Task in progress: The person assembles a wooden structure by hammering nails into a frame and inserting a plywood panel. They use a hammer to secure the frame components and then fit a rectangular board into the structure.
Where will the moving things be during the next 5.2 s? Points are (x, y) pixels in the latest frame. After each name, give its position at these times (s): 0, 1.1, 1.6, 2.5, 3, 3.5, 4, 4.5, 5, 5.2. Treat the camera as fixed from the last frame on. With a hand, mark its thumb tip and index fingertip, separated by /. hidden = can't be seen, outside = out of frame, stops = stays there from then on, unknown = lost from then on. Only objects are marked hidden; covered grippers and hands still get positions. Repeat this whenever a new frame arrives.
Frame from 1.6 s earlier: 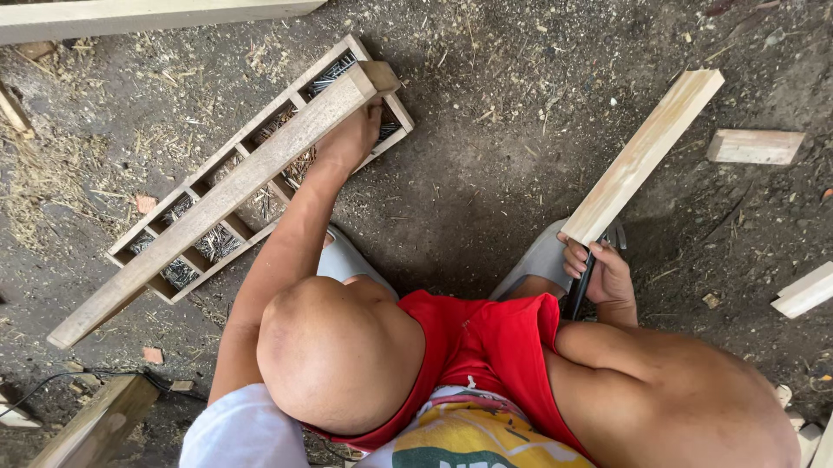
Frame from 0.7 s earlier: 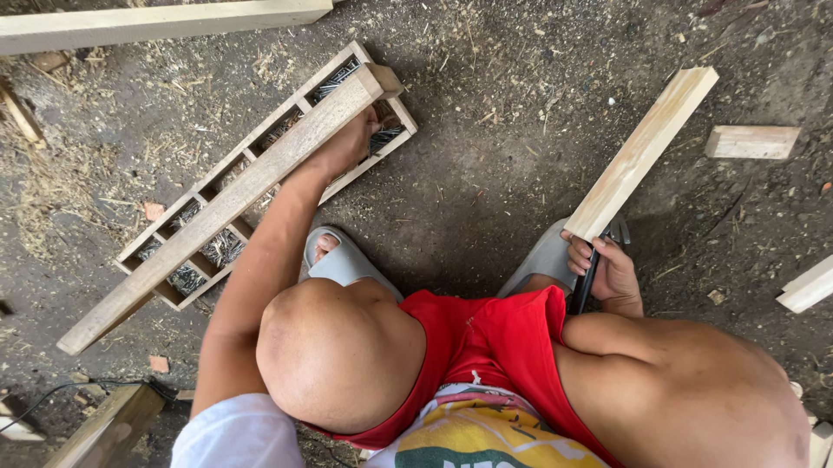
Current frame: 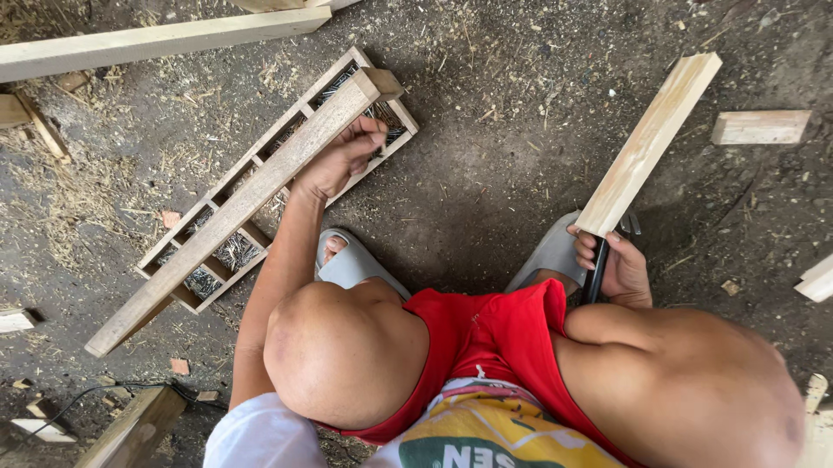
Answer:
short wooden slat: (648, 143) outside hidden hidden hidden hidden hidden hidden hidden hidden

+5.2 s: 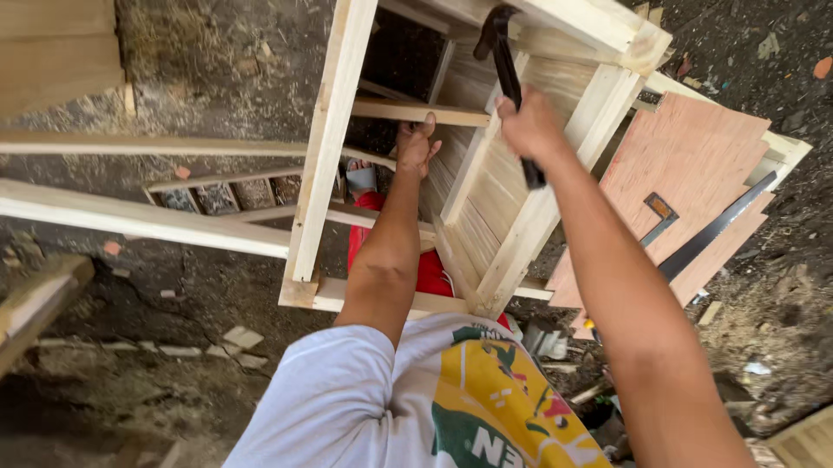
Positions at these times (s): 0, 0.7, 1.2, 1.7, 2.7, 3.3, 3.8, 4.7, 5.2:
short wooden slat: (419, 113) (422, 118) (417, 123) (414, 126) (414, 131) (417, 126) stops
claw hammer: (512, 88) (504, 109) (508, 99) (502, 123) (439, 128) (441, 140) (397, 174) (393, 165) (391, 155)
left hand: (435, 108)/(417, 103) (408, 102)/(402, 102) (340, 101)/(339, 101) (343, 87)/(350, 92) (374, 108)/(363, 100) (427, 131)/(419, 125) (439, 124)/(443, 136) (438, 125)/(441, 121) (419, 118)/(444, 109)
right hand: (501, 100)/(509, 111) (496, 103)/(496, 84) (497, 110)/(496, 94) (495, 135)/(490, 121) (433, 150)/(437, 143) (432, 157)/(442, 164) (401, 183)/(409, 182) (395, 172)/(407, 171) (401, 176)/(402, 162)

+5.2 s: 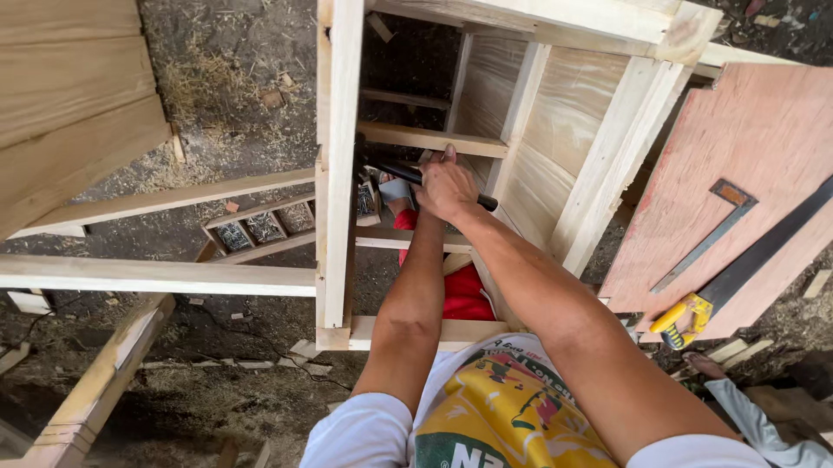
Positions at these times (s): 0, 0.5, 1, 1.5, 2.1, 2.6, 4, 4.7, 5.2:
claw hammer: (410, 173) (439, 168) (418, 162) (491, 199) (481, 200) (474, 219) (496, 200) (466, 230) (418, 174)
left hand: (431, 132)/(458, 117) (431, 123)/(451, 113) (389, 113)/(407, 103) (346, 120)/(354, 115) (347, 120)/(362, 120) (355, 141)/(361, 142) (379, 109)/(384, 127) (376, 135)/(374, 134) (344, 122)/(353, 113)
right hand: (423, 194)/(423, 177) (425, 178)/(431, 174) (410, 166)/(435, 137) (474, 188)/(461, 211) (464, 190)/(457, 213) (470, 210)/(454, 225) (502, 188)/(501, 183) (472, 217)/(454, 235) (421, 195)/(432, 183)

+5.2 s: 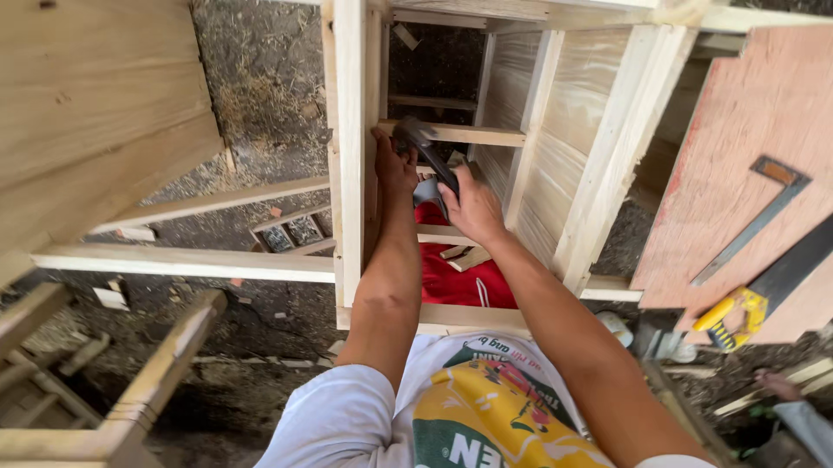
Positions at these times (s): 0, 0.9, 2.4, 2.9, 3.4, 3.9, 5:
short wooden slat: (454, 134) (458, 129) (457, 127) (450, 129) (451, 135) (451, 136) (476, 152)
claw hammer: (439, 166) (429, 151) (418, 144) (478, 164) (512, 215) (517, 215) (677, 345)
notched plywood panel: (751, 189) (751, 189) (751, 189) (751, 189) (751, 189) (751, 189) (794, 224)
left hand: (370, 122)/(380, 115) (376, 118)/(378, 114) (378, 123)/(380, 113) (426, 119)/(431, 124) (535, 139)/(525, 134) (541, 138)/(531, 137) (658, 190)/(638, 193)
right hand: (442, 187)/(453, 176) (434, 168)/(446, 161) (424, 155)/(435, 145) (462, 155)/(462, 172) (497, 213)/(495, 228) (501, 211)/(501, 225) (663, 338)/(648, 352)

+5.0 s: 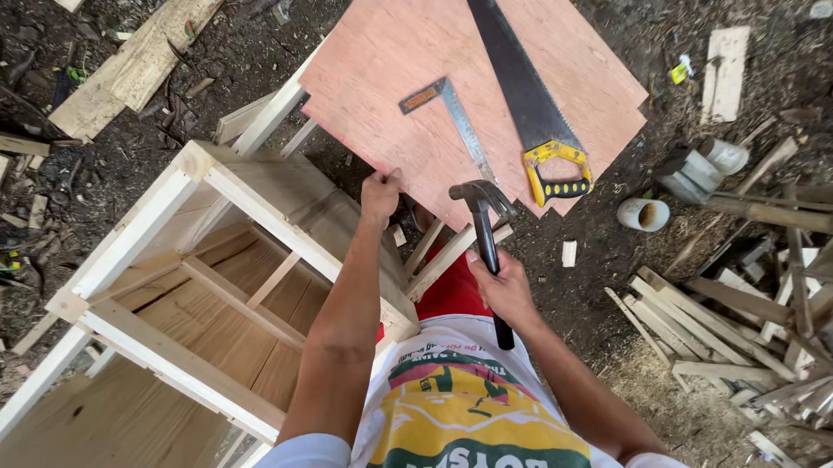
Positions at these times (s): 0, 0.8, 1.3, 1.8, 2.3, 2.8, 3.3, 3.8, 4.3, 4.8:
claw hammer: (487, 247) (478, 214) (443, 238) (425, 255) (382, 213) (375, 229) (388, 230) (376, 223) (391, 209) (421, 209)
notched plywood panel: (471, 97) (489, 119) stops
metal nails: hidden hidden hidden hidden (247, 221) (309, 217) (342, 215) (340, 216) (342, 218) (343, 199)
left hand: (402, 166)/(402, 176) (428, 193)/(441, 181) (431, 220)/(447, 212) (415, 253)/(418, 248) (250, 226)/(247, 212) (345, 184)/(353, 183) (336, 218)/(339, 217) (339, 221)/(338, 220) (340, 222)/(337, 222) (324, 178)/(319, 185)
right hand: (468, 255)/(479, 272) (456, 229)/(463, 236) (427, 263)/(426, 259) (413, 271)/(416, 269) (364, 210)/(370, 194) (359, 226)/(361, 234) (380, 227)/(380, 225) (370, 218)/(371, 218) (386, 214)/(388, 224) (412, 196)/(408, 205)

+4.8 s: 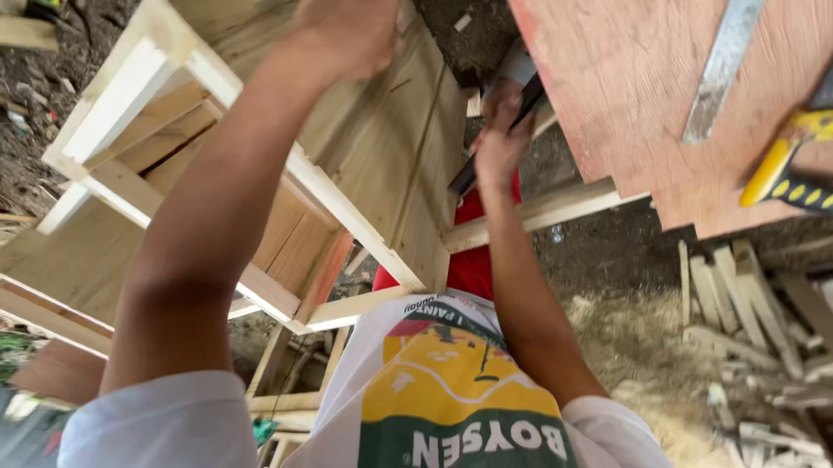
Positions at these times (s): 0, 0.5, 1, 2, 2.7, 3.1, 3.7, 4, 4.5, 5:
short wooden slat: (306, 143) (306, 143) (327, 135) (324, 138) (319, 141) (323, 141) (319, 142) (318, 142) stops
claw hammer: (508, 120) (518, 80) (517, 115) (483, 110) (534, 91) (531, 84) (460, 120) (461, 120) (497, 160) (335, 254)
left hand: (379, 41)/(369, 51) (306, 132)/(327, 140) (382, 91)/(393, 93) (395, 107)/(400, 99) (383, 104)/(397, 96) (387, 105)/(405, 97) (381, 105)/(396, 99) (382, 105)/(402, 101) (367, 120)/(375, 122) (194, 282)/(210, 259)
right hand: (503, 99)/(494, 102) (511, 76)/(498, 94) (516, 109)/(508, 130) (478, 99)/(470, 118) (515, 84)/(502, 98) (515, 74)/(496, 90) (444, 110)/(443, 132) (452, 119)/(450, 142) (493, 150)/(495, 178) (341, 279)/(343, 255)

